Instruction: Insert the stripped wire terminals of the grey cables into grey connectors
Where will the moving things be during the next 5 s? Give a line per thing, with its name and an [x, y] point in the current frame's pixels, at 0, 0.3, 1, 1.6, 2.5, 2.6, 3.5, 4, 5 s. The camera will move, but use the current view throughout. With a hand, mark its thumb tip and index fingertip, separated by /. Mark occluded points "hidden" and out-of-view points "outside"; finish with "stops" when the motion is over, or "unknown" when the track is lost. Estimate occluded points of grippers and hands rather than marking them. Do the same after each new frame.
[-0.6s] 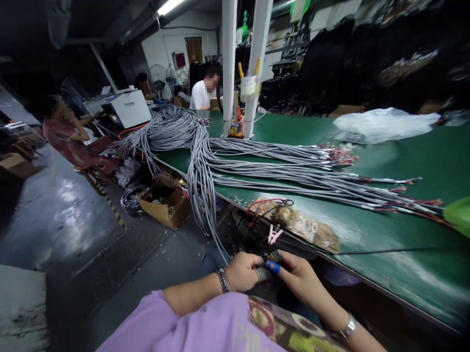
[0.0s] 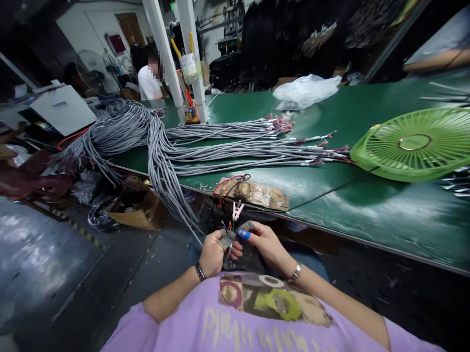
right hand: [239, 231]/[242, 236] [239, 232]/[238, 232] [236, 231]/[240, 237] [236, 230]/[237, 235] [239, 230]/[241, 235] [246, 220]/[242, 229] [242, 202]/[234, 208] stops

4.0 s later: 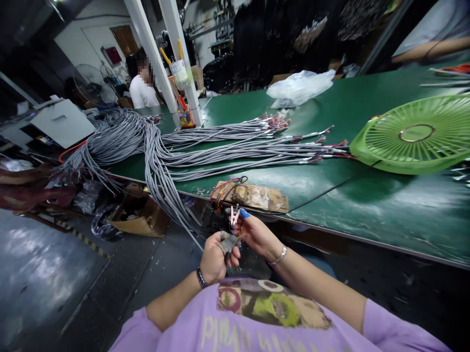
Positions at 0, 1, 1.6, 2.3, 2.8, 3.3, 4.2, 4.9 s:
grey cable with coloured wire ends: [231, 240] [228, 238] [230, 238] [225, 237] [226, 237] [231, 248] [233, 252] [223, 243]
left hand: [235, 236]/[232, 244] [232, 235]/[230, 242] [234, 236]/[231, 241] [228, 233]/[228, 237] [230, 235]/[229, 240] [238, 245]/[235, 252] [247, 252]/[244, 258] [229, 238]/[228, 243]
right hand: [239, 211]/[234, 216] [239, 210]/[233, 214] [239, 205]/[232, 211] [239, 209]/[232, 216] [241, 205]/[231, 214] [237, 236]/[242, 239] [237, 245]/[243, 249] [229, 235]/[232, 237]

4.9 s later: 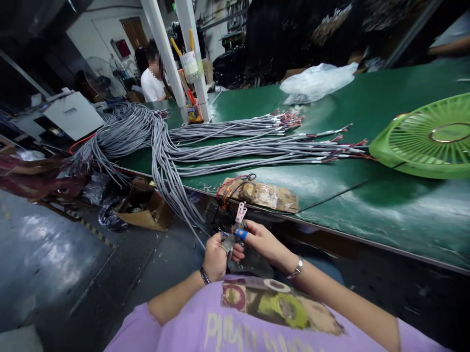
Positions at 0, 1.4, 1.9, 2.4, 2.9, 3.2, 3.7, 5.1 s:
grey cable with coloured wire ends: [229, 240] [231, 240] [228, 238] [231, 240] [232, 240] [235, 240] [237, 233] [236, 233]
right hand: [236, 232]/[238, 234] [237, 232]/[242, 239] [239, 236]/[245, 240] [239, 233]/[239, 236] [243, 228]/[244, 235] [251, 212]/[245, 221] [248, 206]/[239, 216] [247, 203]/[237, 211]

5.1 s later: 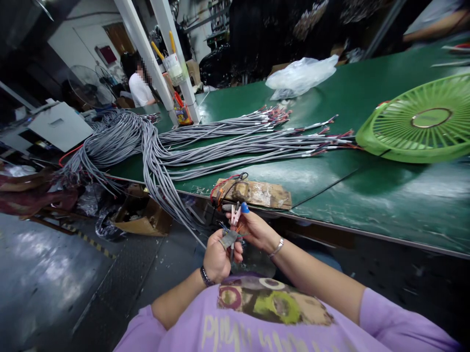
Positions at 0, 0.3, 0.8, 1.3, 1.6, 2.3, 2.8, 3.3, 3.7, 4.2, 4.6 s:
grey cable with coloured wire ends: [231, 236] [231, 236] [227, 237] [228, 235] [228, 237] [225, 232] [227, 235] [225, 244] [228, 246] [233, 252] [226, 244]
left hand: [234, 232]/[235, 237] [235, 233]/[235, 238] [230, 234]/[230, 239] [231, 231]/[232, 234] [231, 235]/[232, 238] [229, 228]/[229, 232] [230, 231]/[230, 235] [230, 243]/[229, 249] [234, 244]/[231, 252] [246, 254]/[241, 260] [234, 240]/[234, 247]

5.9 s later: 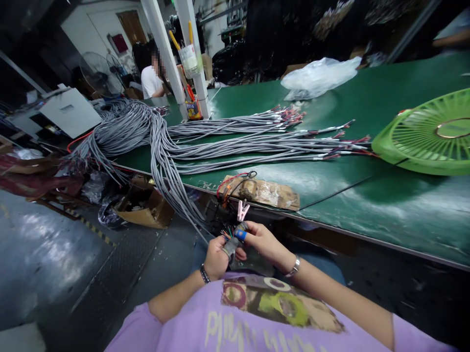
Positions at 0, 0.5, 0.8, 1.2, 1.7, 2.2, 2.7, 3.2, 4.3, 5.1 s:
grey cable with coloured wire ends: [230, 242] [231, 243] [230, 241] [227, 236] [234, 229] [233, 233] [233, 229] [233, 232] [231, 234] [235, 231]
left hand: [239, 239]/[241, 246] [241, 240]/[242, 251] [238, 239]/[240, 247] [232, 235]/[235, 242] [242, 228]/[243, 235] [241, 231]/[242, 238] [240, 227]/[243, 234] [239, 230]/[240, 236] [234, 229]/[238, 236] [239, 226]/[242, 233]
right hand: [235, 232]/[239, 237] [235, 235]/[235, 240] [236, 232]/[236, 238] [252, 215]/[245, 225] [247, 203]/[238, 209] [249, 202]/[241, 211] [248, 203]/[240, 212] [249, 201]/[240, 209] stops

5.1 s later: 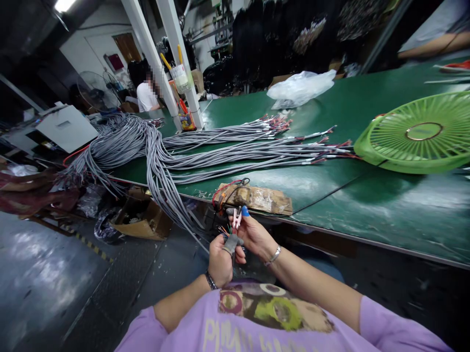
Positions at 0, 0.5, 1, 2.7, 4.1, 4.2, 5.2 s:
grey cable with coloured wire ends: [231, 240] [218, 260] hidden hidden hidden hidden hidden
bunch of grey cables with white sleeves: hidden hidden hidden [210, 233] [232, 247] [233, 248] [224, 250]
left hand: [235, 234]/[238, 241] [237, 250]/[233, 247] [213, 186]/[213, 175] [216, 244]/[229, 260] unknown
right hand: [240, 207]/[233, 214] [251, 218]/[246, 229] [288, 193]/[278, 196] [290, 193]/[286, 200] [228, 251]/[221, 254] [227, 251]/[225, 253] [237, 247]/[239, 251]

